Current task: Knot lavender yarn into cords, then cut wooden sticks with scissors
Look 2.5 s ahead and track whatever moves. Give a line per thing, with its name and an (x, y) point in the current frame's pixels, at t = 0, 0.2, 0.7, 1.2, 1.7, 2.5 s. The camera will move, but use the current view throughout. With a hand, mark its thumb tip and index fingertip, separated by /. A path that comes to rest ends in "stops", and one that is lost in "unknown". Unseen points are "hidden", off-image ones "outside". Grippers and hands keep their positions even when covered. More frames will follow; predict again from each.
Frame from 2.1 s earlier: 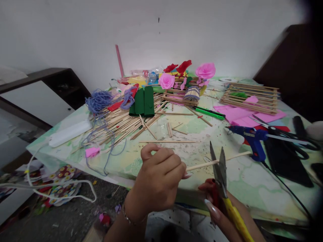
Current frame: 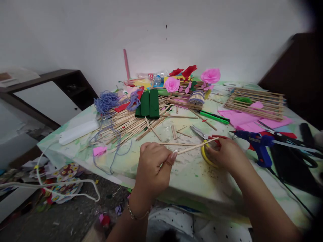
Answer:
thin wooden stick: (191, 149) (191, 151) (200, 171) (205, 180) (202, 170) (201, 169)
left hand: (174, 153)/(172, 165) (176, 152)/(172, 162) (184, 166)/(181, 172) (191, 174)/(191, 174) (192, 160)/(187, 161) (196, 158)/(189, 163)
right hand: (208, 146)/(212, 147) (218, 142)/(212, 137) (207, 177)/(207, 180) (202, 180)/(209, 199) (197, 170)/(202, 184) (200, 172)/(192, 181)

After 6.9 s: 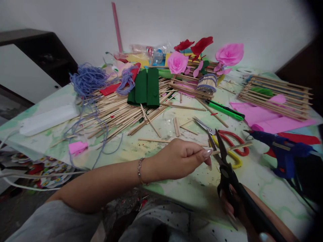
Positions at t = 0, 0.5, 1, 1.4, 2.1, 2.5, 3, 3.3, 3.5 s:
black scissors: (230, 180) (229, 180) (228, 179) (227, 178) (230, 188) (229, 186) (230, 188) (227, 182) (228, 182)
left hand: (212, 152)/(209, 167) (210, 151)/(207, 166) (210, 150)/(206, 165) (209, 150)/(206, 165) (213, 162)/(201, 174) (211, 159)/(200, 171) (213, 167)/(194, 174) (210, 160)/(192, 169) (210, 160)/(192, 169)
right hand: (235, 198)/(218, 198) (251, 228)/(222, 190) unknown

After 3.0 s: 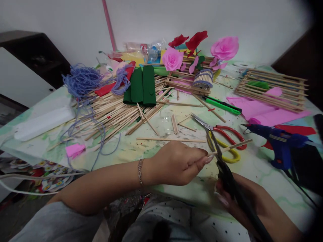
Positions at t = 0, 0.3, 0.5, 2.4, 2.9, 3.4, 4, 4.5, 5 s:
black scissors: (229, 182) (226, 177) (226, 176) hidden (319, 142) (319, 142) hidden hidden hidden
thin wooden stick: (227, 149) (225, 143) (223, 142) (225, 146) (216, 164) (214, 171) (224, 185) (226, 188) (230, 194)
left hand: (211, 162)/(193, 170) (208, 156)/(190, 165) (208, 156)/(190, 165) (212, 149)/(206, 161) (203, 161)/(196, 161) (196, 165)/(193, 168) (212, 181)/(217, 196) (213, 184)/(215, 199) (213, 185)/(210, 192)
right hand: (214, 198)/(217, 196) (215, 191)/(223, 198) (215, 191)/(225, 198) unknown

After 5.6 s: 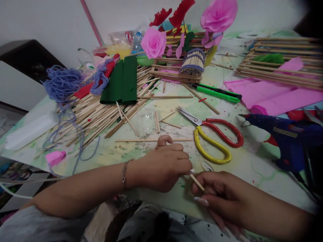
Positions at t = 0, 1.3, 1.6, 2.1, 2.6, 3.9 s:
thin wooden stick: (202, 188) (196, 184) (196, 186) (197, 188) (197, 188) (195, 195)
left hand: (178, 168)/(181, 175) (199, 166)/(177, 171) (200, 167)/(176, 171) (200, 168)/(177, 172) (187, 166)/(177, 172) (200, 171)/(173, 173)
right hand: (195, 198)/(195, 203) (189, 196)/(198, 217) (191, 199)/(197, 218) (192, 201)/(194, 215) (187, 197)/(188, 204) (192, 210)/(199, 231)

